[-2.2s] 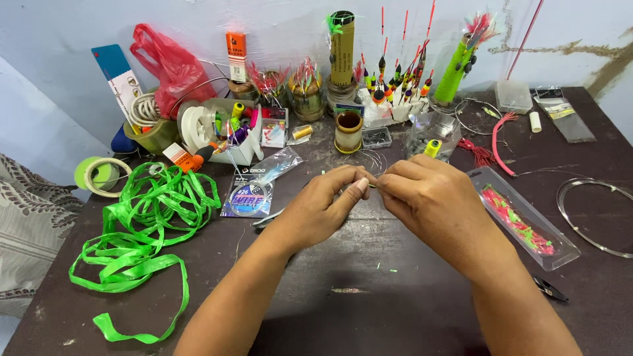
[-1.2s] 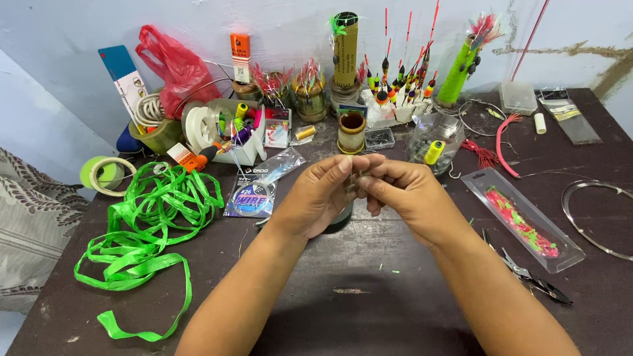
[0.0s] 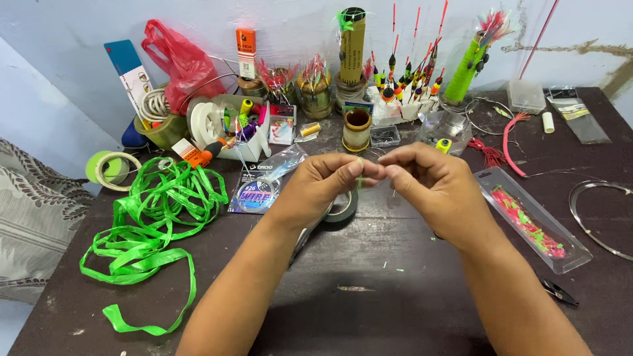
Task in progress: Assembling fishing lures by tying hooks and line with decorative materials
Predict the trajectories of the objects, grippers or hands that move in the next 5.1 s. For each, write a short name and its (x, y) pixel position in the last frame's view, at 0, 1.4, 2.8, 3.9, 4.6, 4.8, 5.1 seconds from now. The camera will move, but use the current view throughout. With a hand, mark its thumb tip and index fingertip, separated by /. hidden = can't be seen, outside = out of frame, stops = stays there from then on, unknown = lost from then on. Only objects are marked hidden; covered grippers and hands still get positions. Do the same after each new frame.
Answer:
small tuft of green fibers: (360, 183) (373, 196) (373, 197) (374, 194) (375, 193) stops
left hand: (363, 163)/(378, 163) (361, 198)/(378, 209) (372, 200)/(385, 205) stops
right hand: (388, 169)/(380, 158) (387, 192)/(376, 179) (383, 194)/(384, 192) (385, 184)/(386, 183) (385, 185)/(386, 181) (387, 186)/(389, 186) (393, 185)/(398, 188)

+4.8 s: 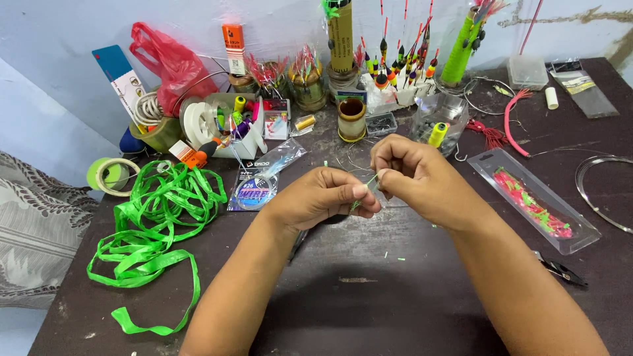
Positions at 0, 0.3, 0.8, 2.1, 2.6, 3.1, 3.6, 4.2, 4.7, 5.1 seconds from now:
small tuft of green fibers: (367, 186) (370, 186) (365, 183) (350, 184) (354, 190) (351, 206) (359, 199) (365, 190) (369, 185) (365, 183)
yellow-handled scissors: hidden hidden (445, 212) (429, 243) (404, 242) (396, 236) (384, 223) (389, 213) (391, 214) (413, 214)
left hand: (365, 191)/(372, 197) (366, 191)/(373, 197) (362, 192)/(371, 197) (341, 196)/(351, 206) (345, 201)/(355, 210) (351, 207)/(357, 218) (351, 211)/(361, 219) (356, 202)/(365, 207) (362, 198)/(372, 202) (356, 198)/(365, 203)
right hand: (377, 177)/(379, 176) (383, 175)/(387, 178) (397, 163)/(379, 155) (458, 278)/(413, 262) (437, 263)/(398, 274) (427, 254)/(387, 266) (415, 241)/(368, 248) (423, 229)/(372, 239) (417, 229)/(371, 236) (401, 240)/(394, 227)

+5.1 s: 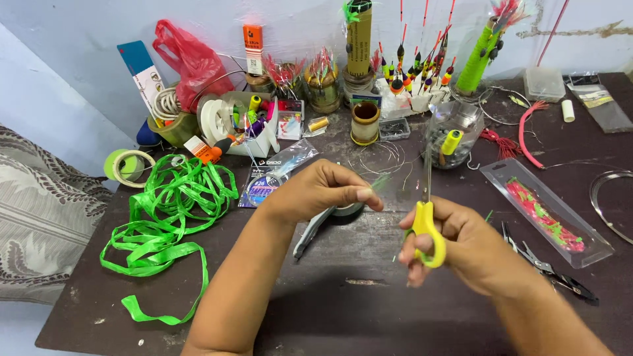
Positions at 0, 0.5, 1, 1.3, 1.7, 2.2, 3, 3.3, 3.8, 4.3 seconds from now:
small tuft of green fibers: (379, 183) (362, 174) (352, 175) (371, 204) (374, 206) (369, 213) (373, 212) (376, 211) stops
yellow-handled scissors: (425, 216) (442, 223) (447, 216) (442, 227) hidden hidden hidden hidden hidden hidden
left hand: (370, 196)/(377, 203) (354, 186)/(362, 193) (346, 190)/(351, 194) (357, 216)/(368, 220) (360, 217)/(370, 221) (363, 219)/(374, 228) stops
right hand: (412, 241)/(404, 228) (446, 240)/(459, 236) (449, 227)/(460, 229) (401, 232)/(379, 188) (376, 226)/(360, 199) (372, 210)/(367, 203) (386, 208)/(382, 208) (379, 224)/(373, 206) (378, 227)/(363, 211) (379, 234)/(362, 191)

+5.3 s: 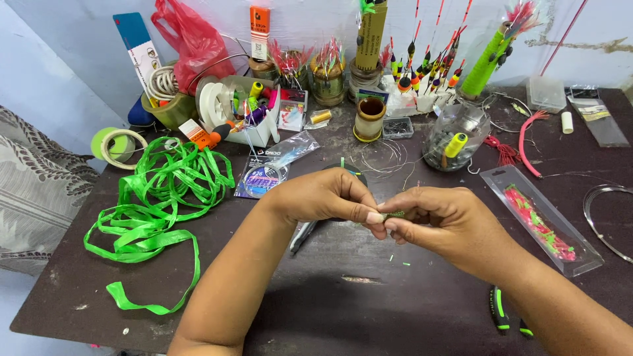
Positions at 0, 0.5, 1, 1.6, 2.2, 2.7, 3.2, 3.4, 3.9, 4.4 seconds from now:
small tuft of green fibers: (390, 215) (385, 216) (383, 212) (386, 200) (388, 194) (390, 191) (391, 175) (396, 176) (400, 182) (401, 181)
left hand: (375, 221)/(385, 230) (375, 221)/(383, 231) (381, 205)/(384, 229) (399, 218)/(405, 197) (399, 203)/(402, 198) (397, 198)/(398, 196) (379, 182)/(379, 176) (380, 177)/(382, 172) (389, 185)/(388, 177) (386, 186)/(386, 178)
right hand: (388, 230)/(376, 216) (392, 224)/(383, 217) (390, 220)/(387, 229) (403, 206)/(395, 203) (406, 200)/(398, 198) (406, 198)/(397, 194) (406, 210)/(412, 141) (417, 195)/(415, 149) (394, 193)/(391, 171) (393, 194)/(394, 151)

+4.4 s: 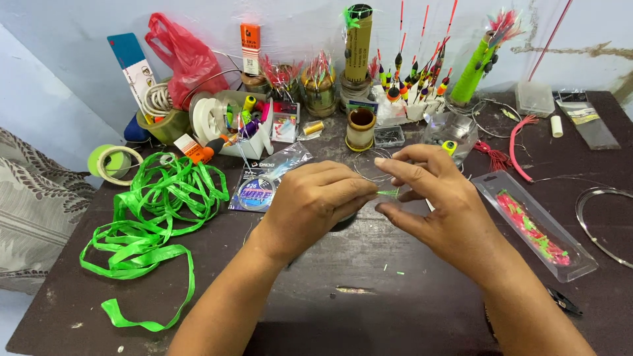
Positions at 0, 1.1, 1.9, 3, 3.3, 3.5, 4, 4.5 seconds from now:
small tuft of green fibers: (387, 193) (381, 194) (386, 191) (439, 152) (414, 178) (396, 195) (387, 207) (364, 225)
grey spring clamp with green lure: (268, 219) (268, 219) (268, 219) (337, 204) (354, 231) (356, 241) stops
left hand: (373, 198)/(372, 190) (374, 200)/(373, 194) (377, 206)/(380, 176) (347, 225)/(330, 204) (370, 250)/(363, 219) (372, 260)/(360, 217) (372, 262)/(356, 218) (372, 267)/(324, 206)
right hand: (381, 206)/(378, 164) (391, 198)/(386, 195) (402, 196)/(404, 201) (472, 157)/(477, 155) (453, 179)/(454, 181) (429, 196)/(430, 197) (420, 209)/(419, 208) (385, 228)/(384, 228)

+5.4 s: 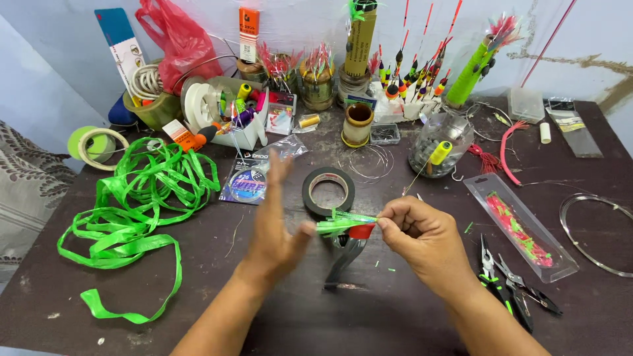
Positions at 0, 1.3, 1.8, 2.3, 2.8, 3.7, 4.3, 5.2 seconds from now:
small tuft of green fibers: (354, 219) (367, 218) (357, 222) stops
grey spring clamp with green lure: (351, 244) (355, 234) (352, 233) stops
left hand: (309, 226)/(272, 152) (377, 226)/(378, 209) (375, 218)/(376, 215) (373, 215)/(373, 216) (374, 214)/(374, 216) (378, 218)/(379, 218) stops
right hand: (380, 222)/(380, 227) (380, 219)/(380, 218) (378, 219)/(377, 219) (378, 220)/(378, 218) (380, 223)/(378, 206) (413, 215)/(402, 200) (389, 227)/(390, 220) (387, 239)/(388, 229)

